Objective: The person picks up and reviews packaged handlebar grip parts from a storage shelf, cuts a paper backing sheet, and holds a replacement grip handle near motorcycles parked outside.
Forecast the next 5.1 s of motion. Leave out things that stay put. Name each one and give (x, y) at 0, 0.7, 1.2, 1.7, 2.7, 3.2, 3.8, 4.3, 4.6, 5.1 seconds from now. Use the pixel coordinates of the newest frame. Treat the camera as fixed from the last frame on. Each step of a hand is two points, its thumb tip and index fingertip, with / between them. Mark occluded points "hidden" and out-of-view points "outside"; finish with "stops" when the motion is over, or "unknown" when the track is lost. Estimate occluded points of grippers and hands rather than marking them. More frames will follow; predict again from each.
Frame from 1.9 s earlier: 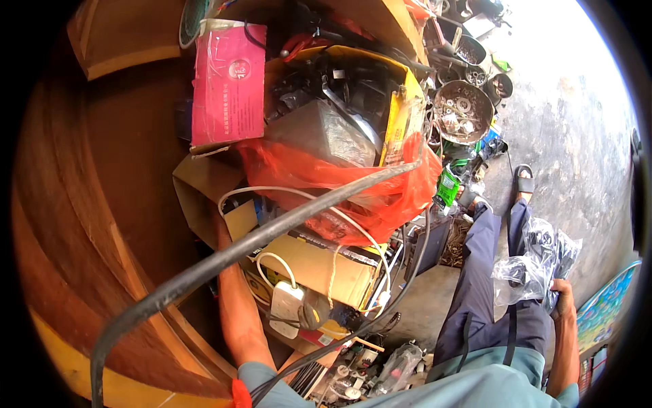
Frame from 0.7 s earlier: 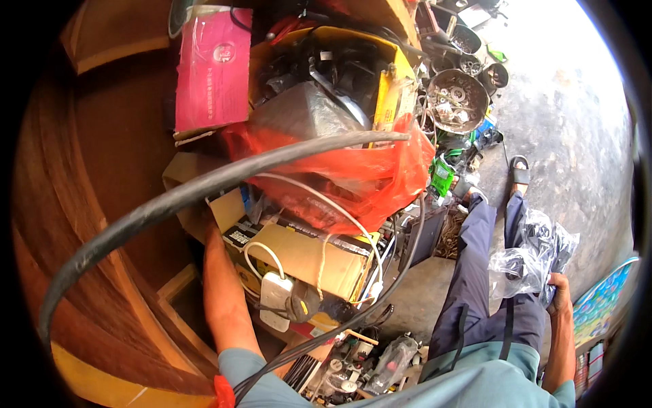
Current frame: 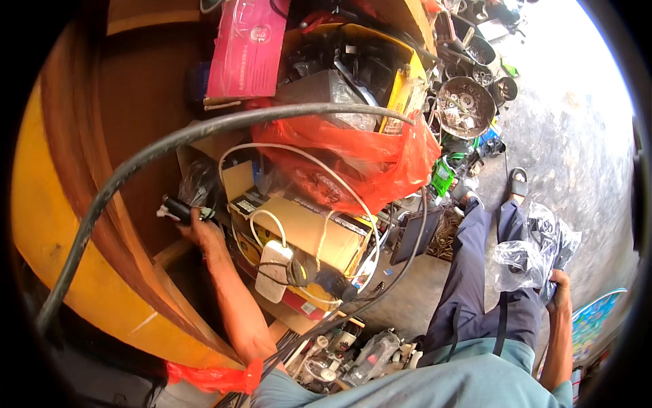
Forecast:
bunch of handlebar grips in clear bags: (537, 253) (543, 249) (543, 248) (543, 254) (559, 239) (570, 244) (553, 242) (562, 221) (565, 227) (564, 226)
small black part in a plastic bag: (194, 194) (237, 240) (239, 234) (249, 230) (266, 247) (254, 247) hidden hidden hidden hidden
left hand: (197, 205)/(178, 206) (266, 262)/(250, 249) (247, 217)/(231, 202) (271, 221)/(245, 216) (289, 230)/(261, 209) (263, 230)/(235, 220) (319, 228)/(294, 228) (318, 215)/(296, 220) stops
right hand: (552, 274)/(542, 272) (559, 268)/(549, 267) (559, 267)/(549, 267) (555, 274)/(547, 274) (573, 258)/(563, 252) (582, 268)/(572, 261) (574, 254)/(560, 243) (580, 231)/(565, 219) (581, 238)/(564, 226) (584, 238)/(567, 223)

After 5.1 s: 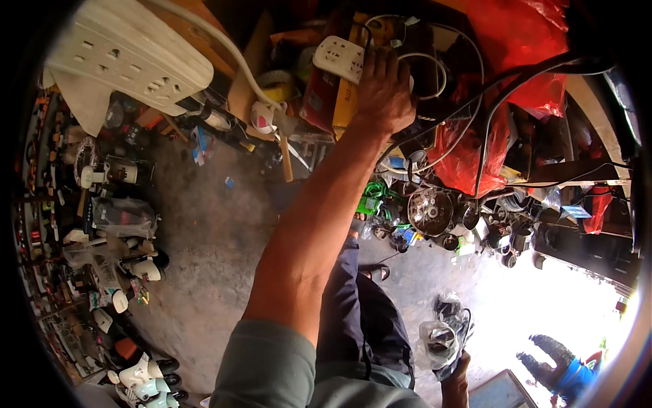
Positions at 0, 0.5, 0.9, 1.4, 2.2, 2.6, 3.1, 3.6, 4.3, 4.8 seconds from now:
bunch of handlebar grips in clear bags: (446, 335) (445, 336) (442, 342) (443, 344) (410, 344) (390, 343) (393, 338) (388, 337) (403, 332) (423, 347)
left hand: (416, 91)/(405, 64) (418, 92)/(403, 62) (413, 93)/(400, 63) (415, 96)/(397, 66) outside outside outside outside outside (508, 40)/(511, 28)
right hand: (460, 351)/(444, 335) (461, 353)/(445, 335) (456, 360)/(440, 343) (456, 361)/(440, 346) (419, 367)/(408, 350) (397, 369)/(388, 352) (401, 363)/(393, 349) (395, 364)/(386, 345) (410, 361)/(402, 345) (425, 373)/(417, 360)

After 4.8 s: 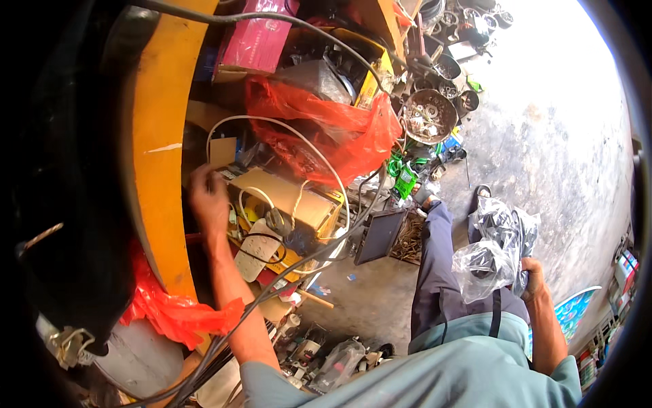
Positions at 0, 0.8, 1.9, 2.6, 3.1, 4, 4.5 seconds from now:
bunch of handlebar grips in clear bags: (497, 248) (507, 254) (491, 247) (487, 241) (488, 240) (485, 236) (476, 233)
black throttle grip with red button and cable: (213, 182) (237, 152) (238, 172) (249, 185) (274, 198) (268, 207) (266, 211)
single clear plastic wrapper: hidden (253, 158) (263, 200) (270, 235) (282, 235) (281, 242) (289, 252)
left hand: (221, 176)/(210, 166) (230, 147)/(240, 143) (244, 196)/(236, 182) (233, 209)/(237, 192) (265, 218)/(263, 198) (272, 232)/(259, 207) (277, 233)/(259, 214)
right hand: (521, 264)/(505, 260) (527, 273)/(512, 267) (512, 266)/(497, 260) (506, 259)/(492, 254) (507, 257)/(493, 253) (506, 251)/(491, 248) (509, 243)/(489, 238)

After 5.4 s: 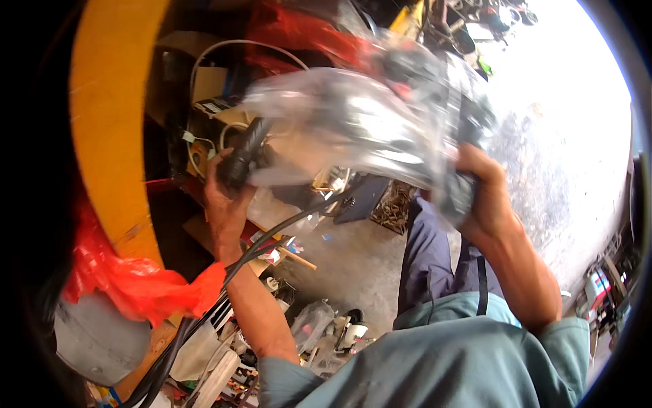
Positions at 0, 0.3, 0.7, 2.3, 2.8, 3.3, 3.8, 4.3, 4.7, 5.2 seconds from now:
bunch of handlebar grips in clear bags: (392, 120) (236, 76) hidden hidden hidden hidden hidden hidden hidden hidden
black throttle grip with red button and cable: (243, 155) (237, 170) (233, 162) (533, 128) (614, 218) hidden (611, 282) (614, 310) hidden hidden
left hand: (259, 182)/(234, 150) (261, 178)/(236, 147) (257, 171)/(222, 143) (280, 68)/(271, 55) (285, 70)/(283, 62) (210, 94)/(206, 79) (336, 300)/(324, 288) unknown
right hand: (456, 152)/(429, 157) (224, 94)/(238, 105) (253, 174)/(242, 139) unknown

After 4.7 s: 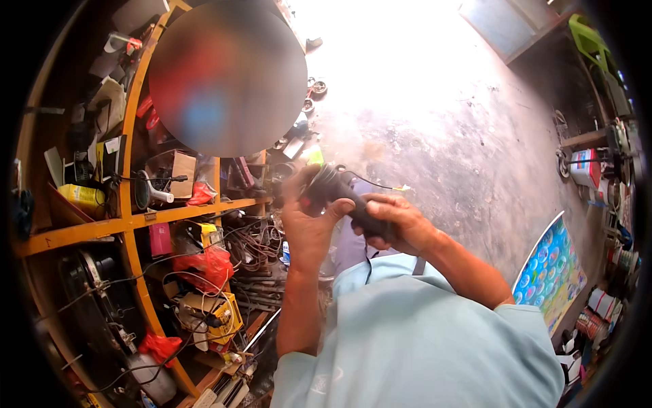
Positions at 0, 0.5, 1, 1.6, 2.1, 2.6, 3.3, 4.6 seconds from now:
black throttle grip with red button and cable: (348, 202) (304, 79) (253, 54) (203, 84) (160, 97) (154, 110) hidden hidden
left hand: (351, 202)/(318, 170) (286, 87)/(269, 62) (234, 55)/(235, 52) (186, 90)/(189, 96) (154, 110)/(150, 111) (143, 107)/(144, 111) (128, 101)/(129, 107) (141, 71)/(139, 80)
right hand: (375, 203)/(353, 207) (327, 74)/(312, 95) (264, 51)/(265, 60) (187, 38)/(181, 43) (125, 92)/(116, 99) (125, 118)/(124, 122) (105, 85)/(105, 81) (138, 65)/(142, 69)

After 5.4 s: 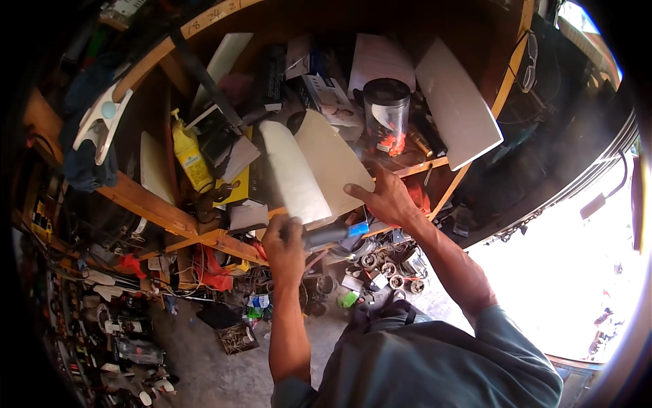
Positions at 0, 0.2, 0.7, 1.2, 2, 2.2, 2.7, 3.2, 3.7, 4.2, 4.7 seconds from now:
black throttle grip with red button and cable: (318, 238) (291, 246) (325, 265) (364, 285) (328, 312) (332, 310) (320, 319) (305, 305) (296, 218) (297, 218) (285, 242)
tan paper notebook: (315, 168) (304, 175) (314, 186) (352, 219) (335, 260) (347, 262) (341, 281) (328, 262) (316, 179) (307, 170) (302, 187)
red pen: hidden hidden hidden hidden hidden hidden hidden (284, 189) (315, 136) (320, 167) (302, 143)
left hand: (297, 221)/(297, 224) (267, 231)/(269, 235) (349, 242)/(337, 209) (362, 261)/(334, 229) (318, 276)/(323, 252) (337, 280)/(341, 262) (330, 294)/(328, 278) (315, 277)/(306, 248) (290, 172)/(267, 147) (283, 175)/(263, 150) (285, 198)/(285, 171)
right hand: (352, 187)/(364, 170) (350, 184)/(354, 175) (367, 200)/(365, 189) (397, 259)/(396, 251) (400, 284)/(400, 260) (375, 273)/(373, 247) (277, 203)/(273, 189) (293, 186)/(288, 179) (332, 127)/(336, 121) (312, 138)/(314, 131) (285, 143)/(285, 142)

